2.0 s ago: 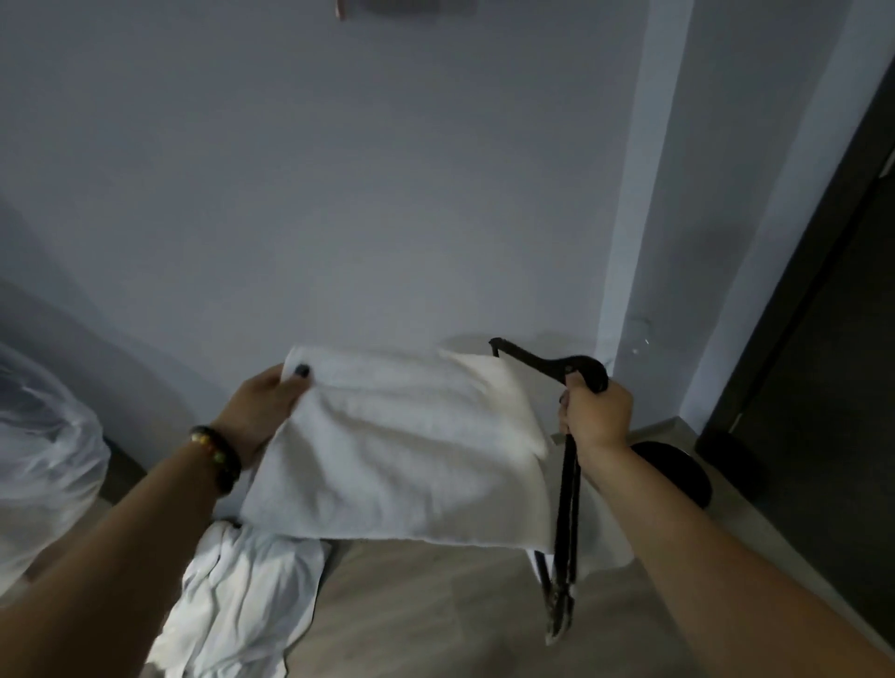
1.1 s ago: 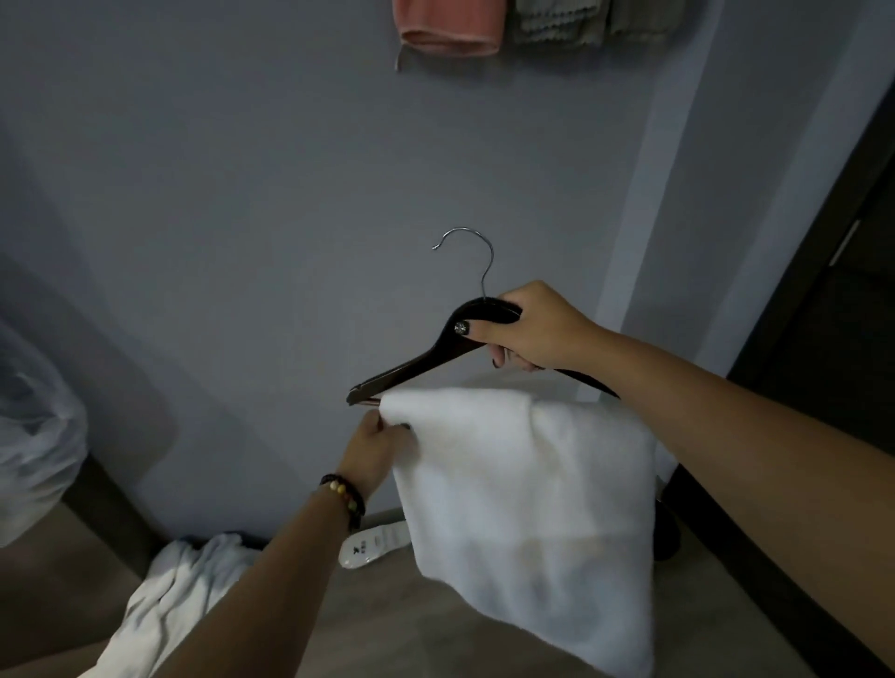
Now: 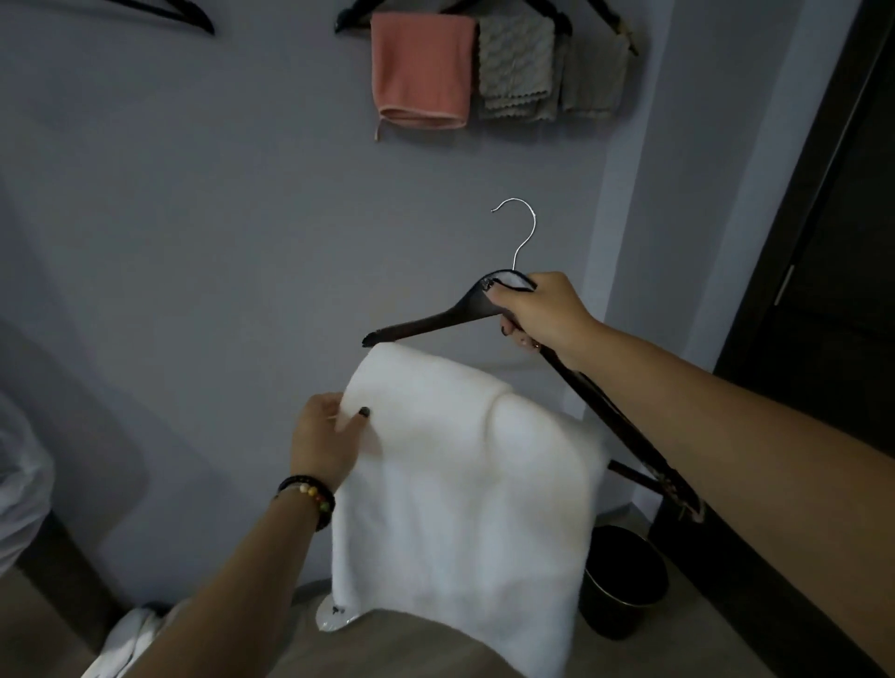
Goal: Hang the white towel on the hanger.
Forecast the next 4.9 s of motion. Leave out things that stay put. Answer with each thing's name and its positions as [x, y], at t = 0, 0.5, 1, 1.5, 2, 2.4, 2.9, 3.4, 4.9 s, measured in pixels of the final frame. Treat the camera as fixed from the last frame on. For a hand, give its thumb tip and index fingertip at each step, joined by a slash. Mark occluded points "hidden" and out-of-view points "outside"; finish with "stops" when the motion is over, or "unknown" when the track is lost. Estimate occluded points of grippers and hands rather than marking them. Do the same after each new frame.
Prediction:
folded white towel: [464, 496] [467, 418] [517, 533] [527, 518] [487, 538] [506, 516] [502, 497] [491, 430] [465, 561]
black wooden hanger: [501, 294] [504, 353] [555, 367] [529, 329] [505, 333] [517, 313] [484, 303] [464, 281] [439, 306]
left hand: [363, 407]/[349, 408] [507, 510]/[509, 436] [486, 470]/[507, 446] [487, 460]/[472, 426] [474, 454]/[431, 457] [469, 458]/[433, 448] [443, 448]/[421, 421] [464, 376]/[425, 406] [443, 378]/[434, 410]
right hand: [491, 288]/[495, 308] [486, 337]/[482, 331] [550, 323]/[548, 321] [502, 317]/[546, 315] [586, 388]/[600, 407] [570, 373]/[574, 384] [582, 360]/[591, 378] [453, 505]/[468, 466] [461, 471]/[446, 437]

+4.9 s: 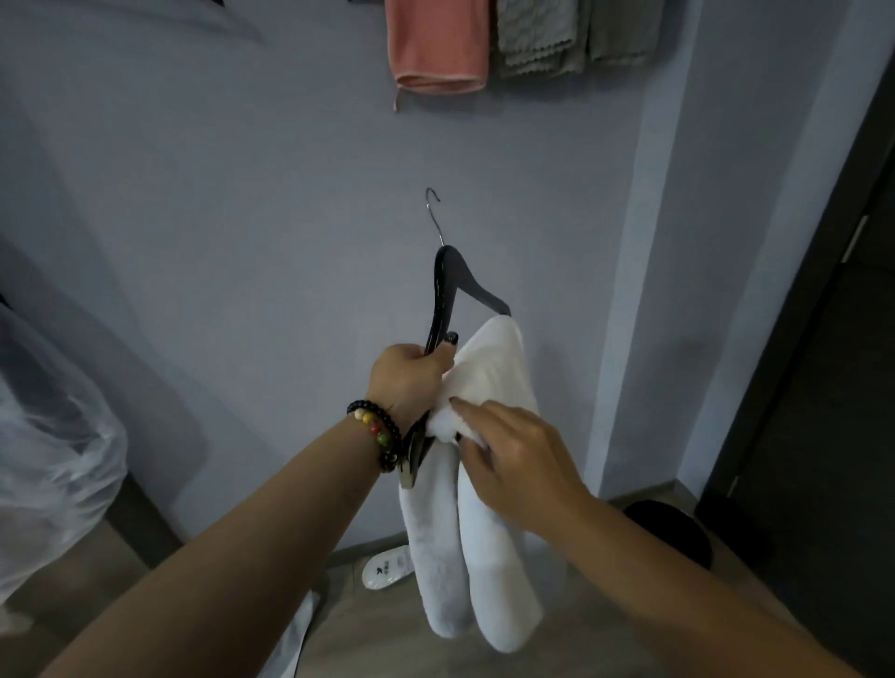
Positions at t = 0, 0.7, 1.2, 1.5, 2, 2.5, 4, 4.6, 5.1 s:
folded white towel: [475, 517] [458, 467] [434, 474] [408, 511] [384, 442] [375, 386] [299, 74] [309, 51] [369, 47]
black wooden hanger: [449, 271] [461, 262] [423, 289] [386, 308] [317, 252] [335, 190] outside outside outside
left hand: [454, 343]/[447, 375] [425, 418]/[433, 368] [385, 434]/[392, 418] [405, 426]/[400, 422] [317, 382]/[300, 359] [380, 340]/[376, 279] [277, 28]/outside outside outside
right hand: [469, 431]/[456, 400] [484, 370]/[500, 339] [446, 352]/[448, 349] [374, 327]/[378, 328] [329, 254]/[361, 280] [334, 191]/[368, 223] outside outside outside

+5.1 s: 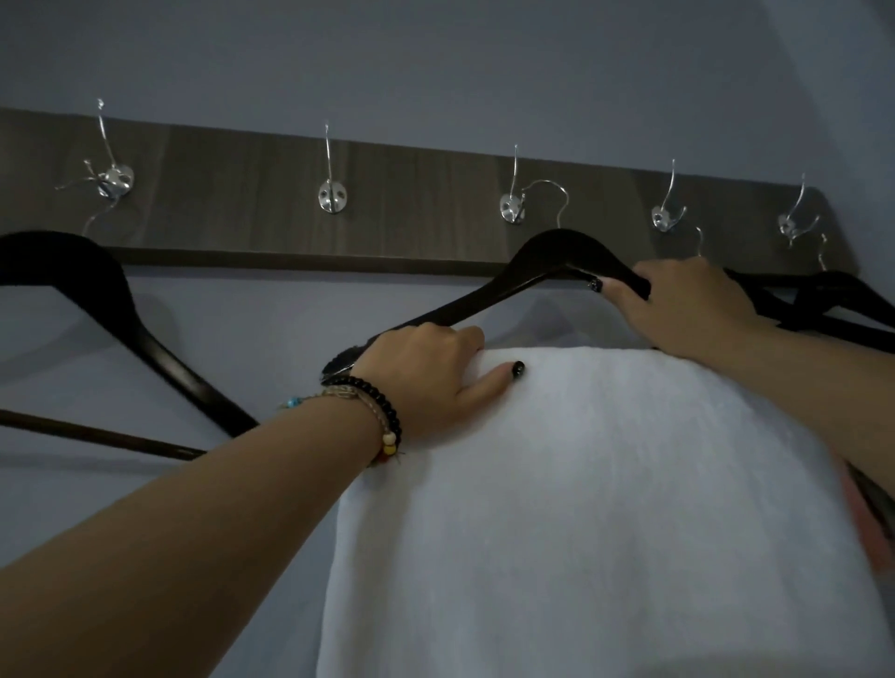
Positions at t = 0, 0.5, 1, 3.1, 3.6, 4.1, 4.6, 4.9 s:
folded white towel: [594, 517] [579, 552] [562, 619] [623, 659] [605, 632] [620, 676] [636, 624] [666, 622]
black wooden hanger: [562, 253] [543, 286] stops
left hand: [518, 358]/[469, 365] [486, 419]/[465, 395] [394, 449]/[363, 464] [385, 469]/[363, 500] outside/[386, 660] outside outside outside
right hand: [600, 276]/[642, 306] [580, 311]/[602, 327] [714, 406]/[719, 418] [840, 474]/[762, 474] outside/[810, 675] [501, 529]/[498, 424] outside/[506, 633] outside

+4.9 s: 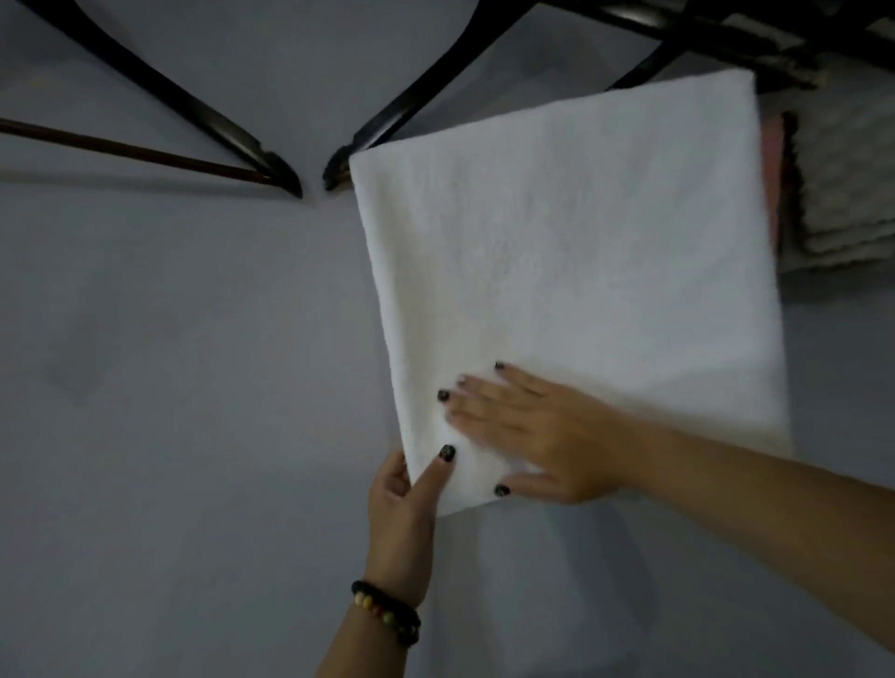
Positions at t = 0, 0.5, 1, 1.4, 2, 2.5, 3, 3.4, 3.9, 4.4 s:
folded white towel: [580, 287] [557, 295] [538, 314] [530, 337] [530, 337] [530, 337] hidden hidden hidden hidden
left hand: [452, 453]/[449, 429] [553, 430]/[517, 409] [514, 529]/[496, 509] outside unknown
right hand: [489, 466]/[453, 399] [615, 377]/[594, 310] [662, 615]/[618, 515] outside unknown

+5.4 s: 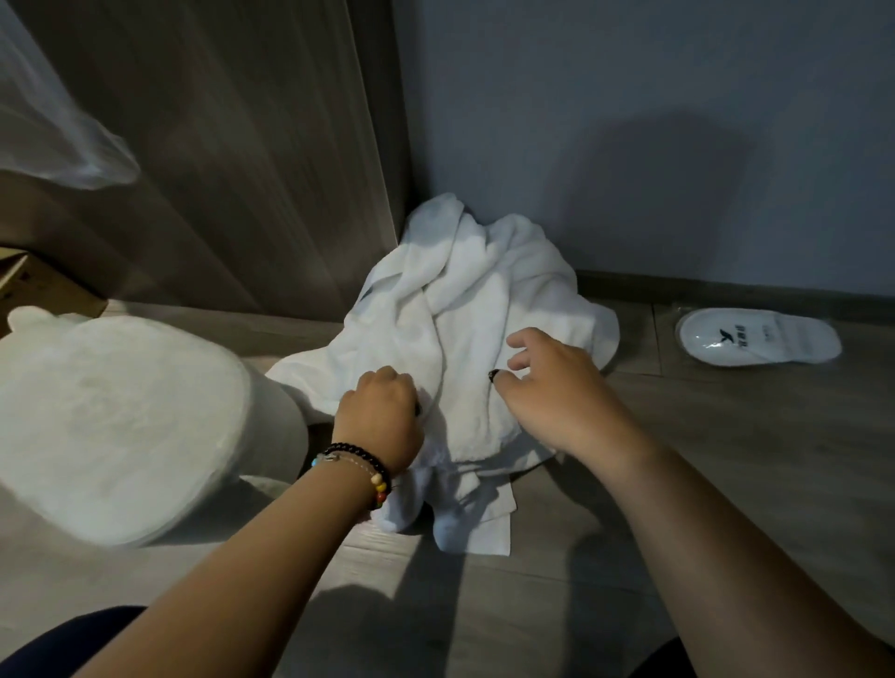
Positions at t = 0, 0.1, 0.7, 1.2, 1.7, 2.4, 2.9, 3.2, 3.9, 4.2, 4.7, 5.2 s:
large white towel: [454, 343] [454, 341] [445, 351] [455, 369] [482, 367] [501, 378] outside hidden hidden hidden hidden hidden
left hand: [408, 406]/[404, 401] [401, 387]/[394, 389] [411, 400]/[396, 382] [393, 300]/[401, 319] [392, 336]/[380, 316] [433, 267]/[427, 263] unknown
right hand: [497, 361]/[505, 324] [492, 361]/[500, 323] [486, 328]/[490, 308] [506, 317]/[527, 235] [605, 276]/[594, 246] [544, 316]/[577, 302] unknown

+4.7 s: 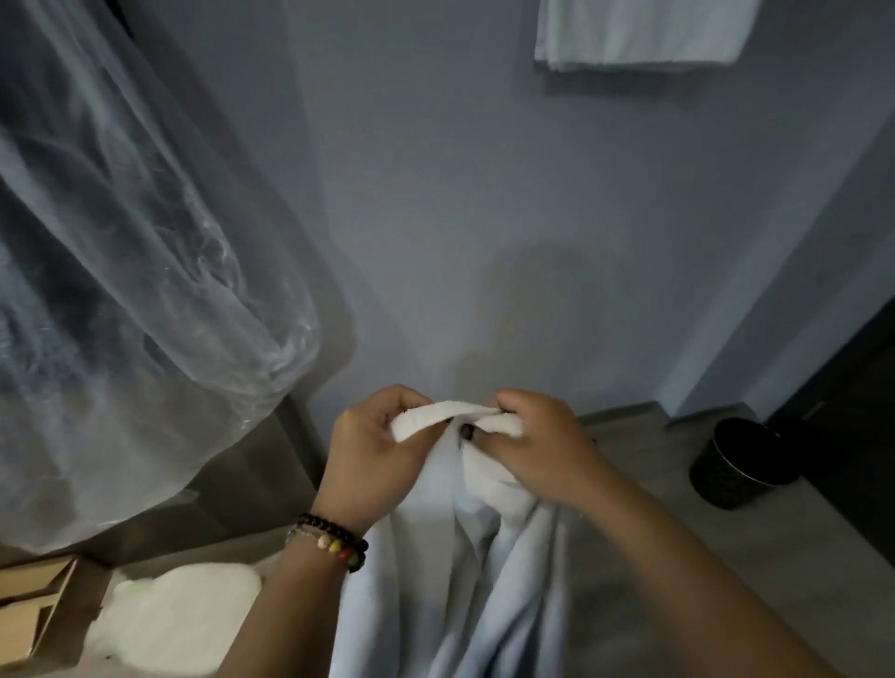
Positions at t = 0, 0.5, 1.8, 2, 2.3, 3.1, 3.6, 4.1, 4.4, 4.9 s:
large white towel: [461, 545] [646, 458] [607, 291] [634, 280] [642, 280] [593, 296] [576, 322] [589, 288] [589, 277] [599, 264]
left hand: [451, 414]/[435, 424] [513, 430]/[526, 450] [538, 299]/[536, 305] [542, 305]/[547, 303] [536, 301]/[541, 300] [506, 242]/[514, 251] [512, 254]/[520, 269] [560, 216]/[546, 253] [563, 205]/[557, 233] [565, 213]/[572, 216]
right hand: [469, 430]/[505, 440] [669, 323]/[690, 348] [632, 211]/[641, 216] [661, 205]/[665, 211] [673, 211]/[675, 216] [629, 218]/[630, 226] [604, 250]/[603, 247] [595, 230]/[574, 215] [584, 221]/[583, 216] [603, 191]/[607, 195]

